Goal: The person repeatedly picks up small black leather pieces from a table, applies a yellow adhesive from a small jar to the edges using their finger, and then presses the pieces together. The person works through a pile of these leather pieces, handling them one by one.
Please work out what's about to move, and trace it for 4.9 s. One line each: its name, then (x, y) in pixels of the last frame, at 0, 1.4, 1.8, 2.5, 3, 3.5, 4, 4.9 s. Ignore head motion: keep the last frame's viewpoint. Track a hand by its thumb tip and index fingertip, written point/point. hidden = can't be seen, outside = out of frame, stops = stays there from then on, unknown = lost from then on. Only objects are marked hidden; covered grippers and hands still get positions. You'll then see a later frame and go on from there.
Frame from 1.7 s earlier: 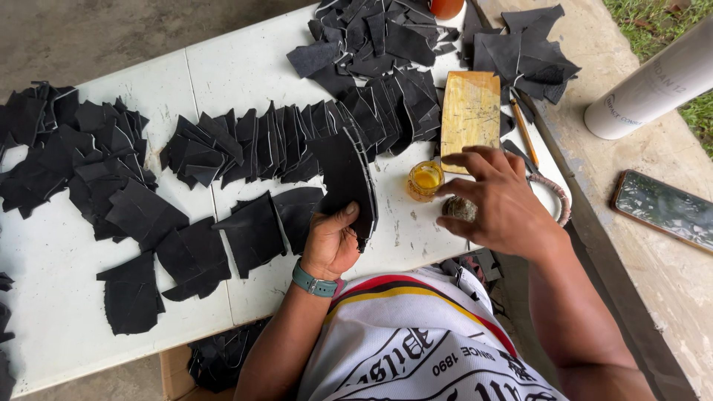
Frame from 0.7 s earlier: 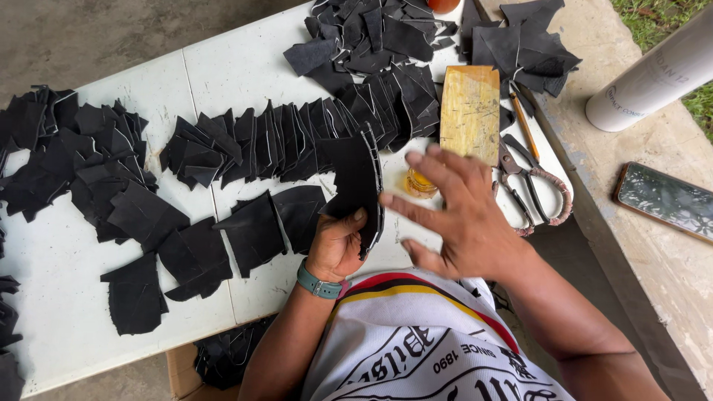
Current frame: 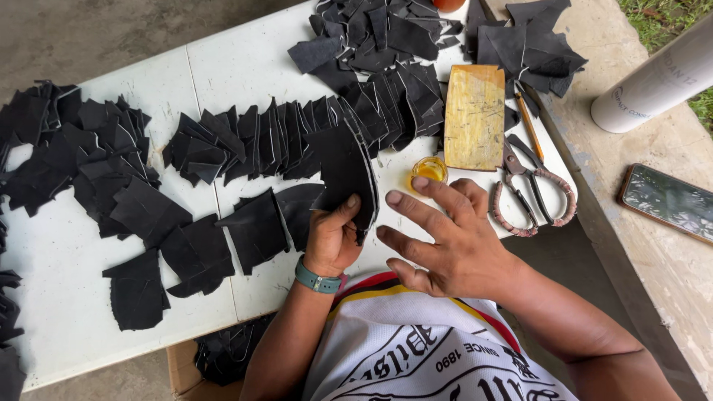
curved-edge black leather stack: (345, 176) (349, 181) (347, 180) (347, 182) (359, 187) (376, 207) (376, 204) (360, 186)
left hand: (355, 199)/(359, 179) (358, 203)/(359, 188) (358, 199)/(359, 181) (356, 205)/(362, 190) (362, 212)/(370, 205) (371, 231)/(376, 212) (370, 230)/(376, 215) (362, 209)/(368, 205)
right hand: (393, 261)/(382, 235) (439, 253)/(417, 207) (415, 261)/(389, 226) (407, 263)/(388, 229) (403, 245)/(387, 209) (426, 217)/(409, 177) (420, 216)/(400, 179) (400, 240)/(388, 200)

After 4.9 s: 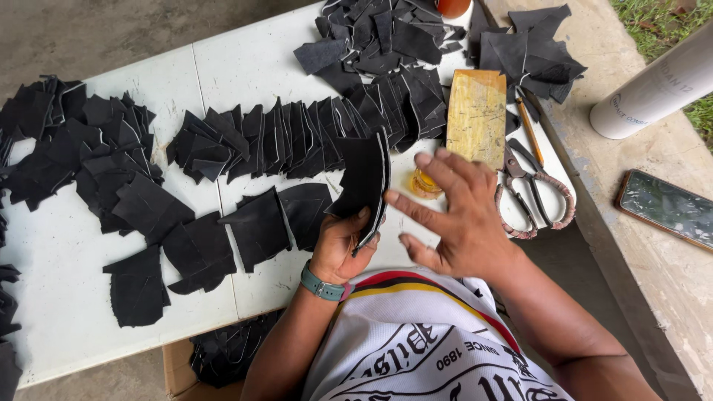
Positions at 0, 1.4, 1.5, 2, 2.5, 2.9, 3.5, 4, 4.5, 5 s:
curved-edge black leather stack: (362, 184) (238, 246) (251, 270) (257, 288) (267, 285) (269, 285) (242, 304) (241, 294) stops
left hand: (363, 207)/(369, 203) (243, 259)/(246, 232) (249, 275)/(252, 245) (252, 290)/(259, 259) (263, 285)/(262, 255) (266, 285)/(268, 258) (241, 300)/(206, 271) (216, 161)/(195, 143) (201, 143)/(197, 142) (226, 160)/(204, 139)
right hand: (402, 236)/(390, 196) (435, 178)/(453, 121) (427, 182)/(443, 128) (418, 188)/(433, 137) (422, 187)/(436, 139) (419, 187)/(433, 142) (418, 183)/(427, 138) (413, 189)/(416, 142) (409, 196)/(411, 148) (405, 197)/(405, 151)

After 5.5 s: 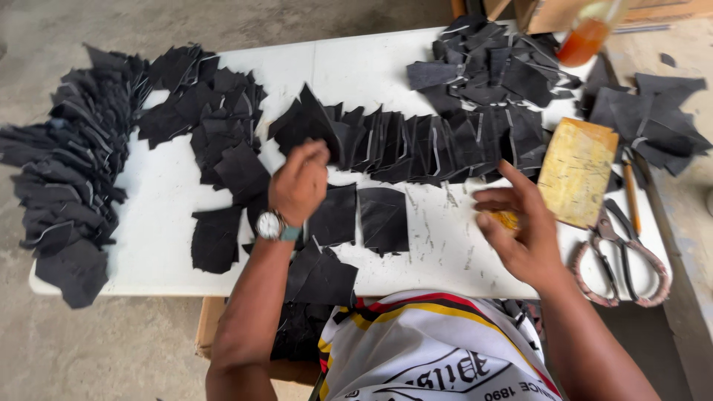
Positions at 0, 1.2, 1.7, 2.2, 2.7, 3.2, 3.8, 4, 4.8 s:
angular black leather stack: (304, 129) (454, 207) (454, 207) (477, 193) (485, 206) (470, 206) (491, 226) (488, 223) (476, 216)
left hand: (322, 159)/(322, 154) (422, 197)/(421, 182) (428, 196)/(420, 180) (433, 219)/(458, 203) (454, 221)/(455, 220) (440, 215)/(447, 186) (455, 235)/(471, 205) (455, 223)/(468, 199) (446, 213)/(457, 194)
right hand: (479, 217)/(504, 165) (464, 201)/(504, 148) (461, 204)/(496, 150) (505, 221)/(522, 176) (491, 243)/(508, 222) (522, 255)/(523, 226) (520, 237)/(520, 189) (506, 256)/(500, 214) (491, 271)/(485, 233)

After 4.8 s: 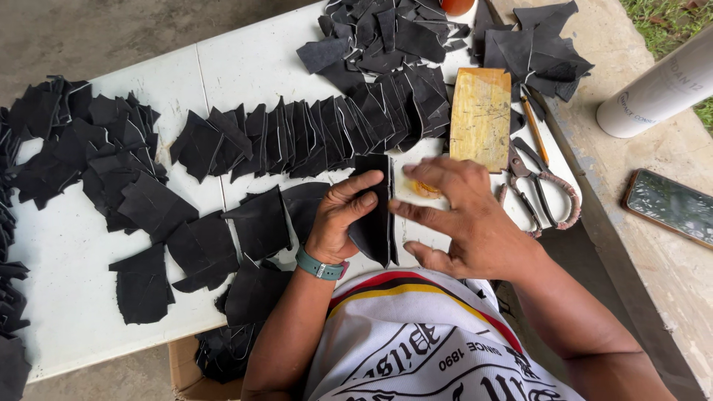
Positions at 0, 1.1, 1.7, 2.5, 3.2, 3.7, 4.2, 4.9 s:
angular black leather stack: (373, 209) (382, 207) (372, 197) (374, 226) (366, 218) (381, 224) (376, 209) (373, 204)
left hand: (370, 199)/(375, 177) (382, 216)/(381, 175) (370, 203)/(366, 163) (373, 231)/(378, 190) (363, 215)/(367, 183) (382, 217)/(386, 182) (373, 204)/(375, 171) (371, 198)/(371, 165)
right hand: (416, 252)/(401, 216) (435, 263)/(412, 227) (424, 273)/(402, 238) (421, 212)/(410, 168) (434, 215)/(440, 188) (429, 240)/(411, 187) (423, 271)/(400, 236) (421, 286)/(403, 254)

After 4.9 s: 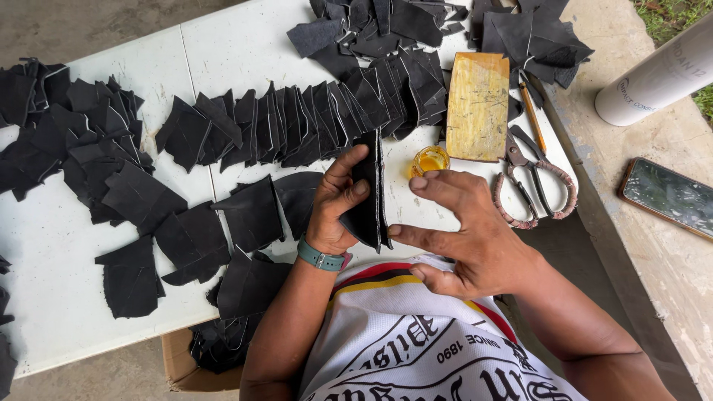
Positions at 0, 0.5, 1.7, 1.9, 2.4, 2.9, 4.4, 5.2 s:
angular black leather stack: (368, 190) (366, 190) (383, 212) (381, 208) (374, 197) (368, 198) (367, 202) (373, 195)
left hand: (365, 184)/(366, 150) (363, 184)/(362, 149) (375, 196)/(385, 175) (371, 192)/(380, 171) (366, 187)/(368, 156) (364, 187)/(364, 158) (360, 183)/(365, 161) (378, 188)/(377, 161)
right hand: (416, 272)/(399, 240) (414, 282)/(401, 246) (423, 214)/(409, 169) (419, 226)/(403, 184) (412, 263)/(391, 217) (404, 273)/(386, 228) (408, 215)/(386, 174) (473, 184)/(470, 133)

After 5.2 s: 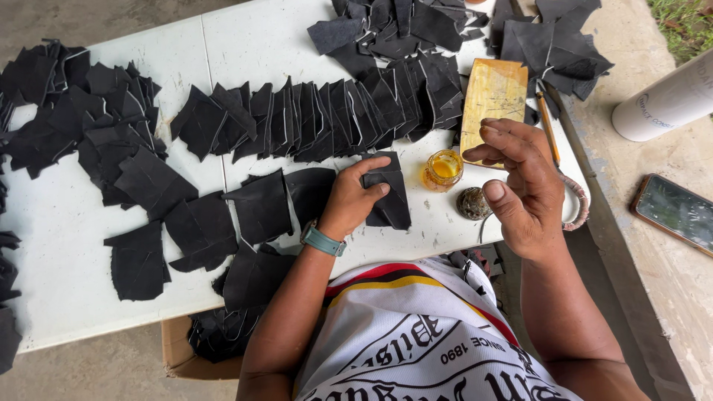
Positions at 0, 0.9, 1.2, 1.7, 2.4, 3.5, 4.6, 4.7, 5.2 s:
angular black leather stack: (385, 192) (182, 303) (156, 318) (169, 309) stops
pointed black leather stack: (200, 121) (200, 121) (200, 121) (200, 121) (220, 115) (355, 166) (371, 185) (382, 183) (401, 180)
left hand: (389, 187)/(389, 160) (188, 302)/(196, 279) (161, 309)/(164, 289) (172, 264)/(178, 252) (230, 133)/(211, 116) (347, 213)/(344, 195) (356, 201)/(363, 176) (361, 193)/(373, 176) (381, 173)/(387, 171)
right hand: (488, 185)/(488, 134) (326, 271)/(305, 217) (252, 301)/(219, 244) (303, 265)/(282, 218) (385, 223)/(383, 173) (387, 186)/(416, 115) (414, 174)/(457, 100) (421, 166)/(457, 97) (432, 159)/(439, 114)

